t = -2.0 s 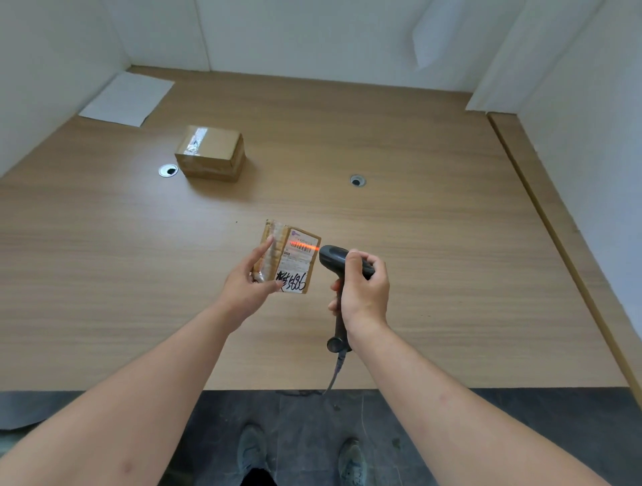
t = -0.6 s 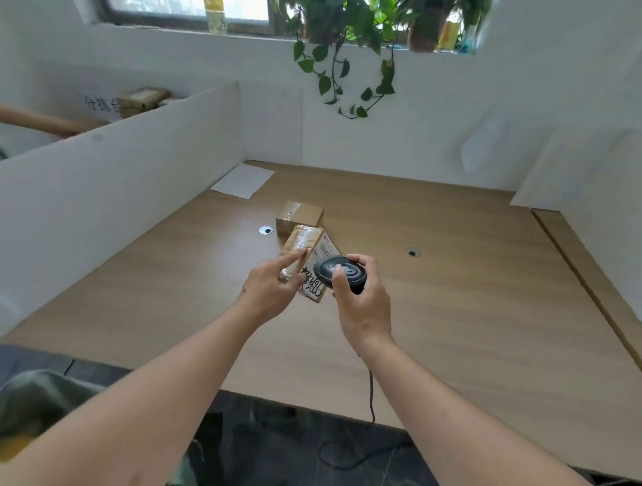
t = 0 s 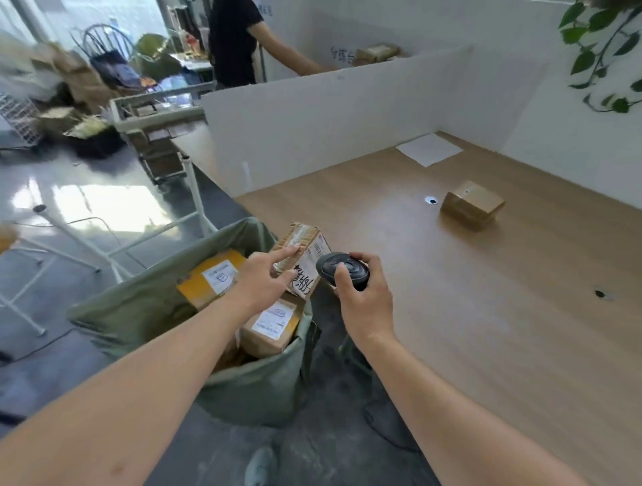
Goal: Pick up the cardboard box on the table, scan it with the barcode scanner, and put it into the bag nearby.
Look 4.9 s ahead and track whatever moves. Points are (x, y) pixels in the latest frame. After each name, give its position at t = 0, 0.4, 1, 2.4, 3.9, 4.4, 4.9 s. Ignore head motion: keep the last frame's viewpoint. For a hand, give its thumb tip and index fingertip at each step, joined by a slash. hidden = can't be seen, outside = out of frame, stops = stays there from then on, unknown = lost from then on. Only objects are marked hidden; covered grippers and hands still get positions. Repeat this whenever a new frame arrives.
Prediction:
small taped cardboard box with bold handwriting on its label: (301, 259) (202, 266) (130, 304) hidden hidden hidden hidden
cardboard box with blue and white label: (472, 204) (472, 204) (472, 204) (472, 204) (472, 204) (472, 206) (481, 224)
black corded barcode scanner: (342, 270) (232, 271) (172, 275) (265, 256) (541, 189) (518, 203) (522, 216)
left hand: (294, 268)/(298, 245) (193, 275)/(196, 251) (113, 322)/(126, 297) (244, 268)/(247, 243) (506, 194)/(499, 185) (482, 210)/(494, 189) (482, 226)/(501, 197)
right hand: (340, 264)/(349, 256) (228, 264)/(238, 257) (166, 268)/(180, 260) (261, 249)/(275, 243) (542, 179)/(547, 185) (518, 198)/(523, 201) (523, 211)/(528, 213)

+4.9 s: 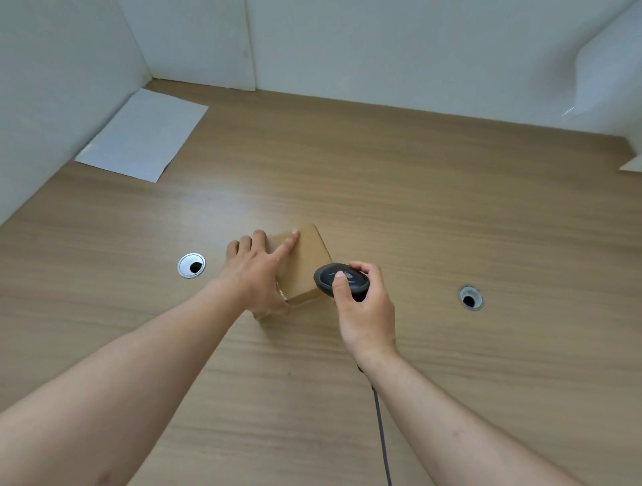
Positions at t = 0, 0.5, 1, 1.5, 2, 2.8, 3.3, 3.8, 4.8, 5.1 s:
cardboard box with blue and white label: (291, 269) (341, 328) (439, 476) outside outside outside outside outside outside outside
black corded barcode scanner: (341, 281) (428, 376) outside outside outside outside outside outside hidden hidden
left hand: (291, 308)/(293, 228) (364, 389)/(354, 302) outside outside outside outside outside outside unknown
right hand: (339, 274)/(348, 268) (431, 368)/(440, 357) outside outside outside outside outside outside unknown

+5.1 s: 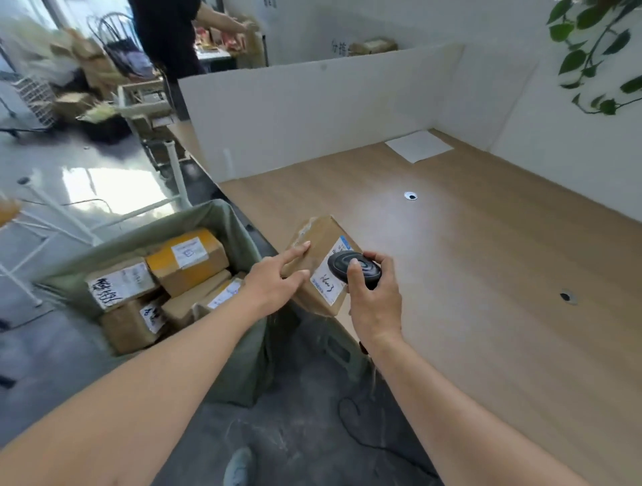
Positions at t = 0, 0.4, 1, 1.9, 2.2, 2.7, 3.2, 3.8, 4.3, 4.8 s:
cardboard box with blue and white label: (319, 265) (233, 262) (193, 243) (188, 245) (186, 241) (176, 243) (176, 243) hidden hidden hidden
black corded barcode scanner: (354, 269) (234, 258) (184, 240) (194, 239) (197, 235) (225, 236) (383, 303) (626, 392) outside (616, 353)
left hand: (310, 268)/(309, 238) (195, 260)/(198, 236) (137, 222)/(146, 213) (165, 257)/(176, 222) (172, 248)/(181, 219) (206, 242)/(221, 216) (340, 285)/(361, 254) (534, 337)/(555, 312) (580, 320)/(593, 307) (569, 325)/(576, 314)
right hand: (354, 261)/(361, 258) (232, 250)/(239, 245) (181, 233)/(192, 228) (191, 232)/(204, 228) (194, 228)/(207, 224) (220, 225)/(238, 226) (379, 293)/(402, 294) (627, 384)/outside outside (615, 343)/(626, 355)

